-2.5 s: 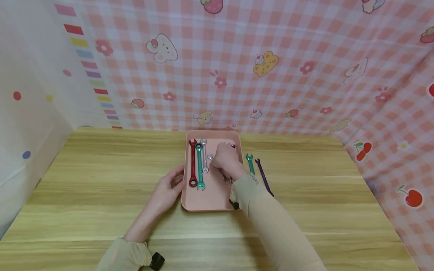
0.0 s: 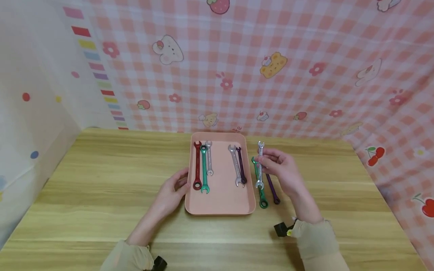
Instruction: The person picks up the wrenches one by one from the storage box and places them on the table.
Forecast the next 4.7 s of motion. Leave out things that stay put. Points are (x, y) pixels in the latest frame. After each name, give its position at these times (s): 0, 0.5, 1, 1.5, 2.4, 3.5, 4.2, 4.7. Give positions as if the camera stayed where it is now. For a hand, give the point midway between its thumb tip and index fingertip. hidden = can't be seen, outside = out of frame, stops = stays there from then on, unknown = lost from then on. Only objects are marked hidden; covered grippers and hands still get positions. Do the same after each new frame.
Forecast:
small silver open-end wrench: (260, 165) (283, 166) (286, 172) (283, 182) stops
right hand: (257, 156) (276, 157) (278, 163) (275, 172) (274, 174) (263, 159) (235, 157) (221, 150)

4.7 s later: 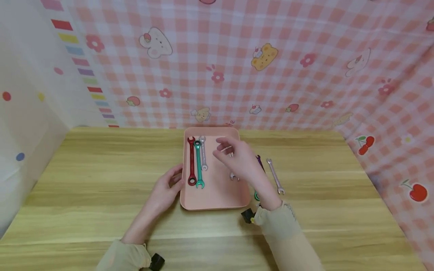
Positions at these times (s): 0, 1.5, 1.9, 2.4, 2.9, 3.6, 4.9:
medium silver open-end wrench: (203, 153) (203, 153) (204, 153) (207, 152) (210, 149) (218, 146) (291, 160)
right hand: (214, 145) (202, 148) (204, 149) (207, 152) (204, 147) (211, 137) (283, 149)

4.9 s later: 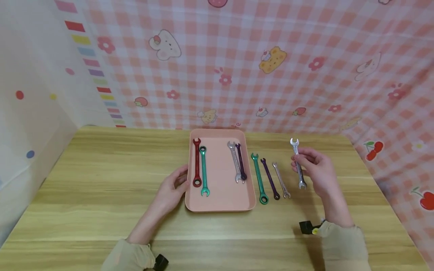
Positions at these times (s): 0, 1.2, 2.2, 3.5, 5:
medium silver open-end wrench: (298, 163) (296, 181) (293, 181) stops
right hand: (289, 152) (287, 172) (284, 171) (234, 155) (201, 157)

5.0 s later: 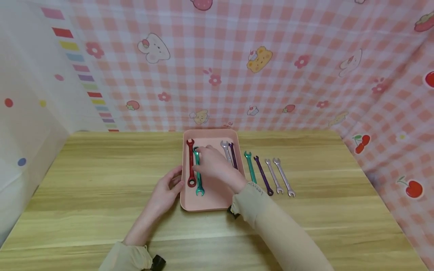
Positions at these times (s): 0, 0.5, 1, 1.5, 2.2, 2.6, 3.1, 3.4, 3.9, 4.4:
green ratchet wrench: (199, 172) (198, 172) (198, 172) (211, 164) (208, 161) (207, 158) (218, 156) (231, 160) (243, 162) (270, 154)
right hand: (195, 157) (195, 155) (196, 156) (205, 158) (201, 150) (201, 147) (212, 143) (226, 148) (240, 151) (265, 144)

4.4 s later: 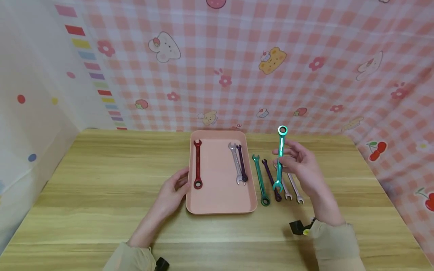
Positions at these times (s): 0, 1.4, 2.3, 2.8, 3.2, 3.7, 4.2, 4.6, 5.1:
green ratchet wrench: (280, 159) (311, 174) (308, 184) (304, 182) stops
right hand: (275, 148) (303, 162) (298, 173) (298, 173) (298, 173) (298, 173) (288, 163) (258, 159) (242, 157)

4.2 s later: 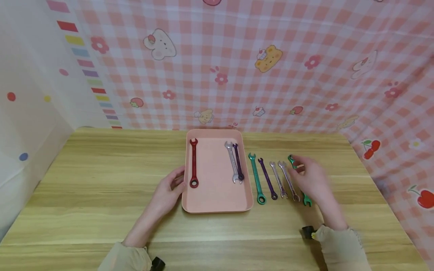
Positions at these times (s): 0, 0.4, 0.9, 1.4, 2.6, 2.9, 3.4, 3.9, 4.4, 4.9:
right hand: (284, 161) (255, 158) (238, 156) (215, 153) (213, 152) (214, 151) (219, 152) (223, 152) (220, 155) (220, 156)

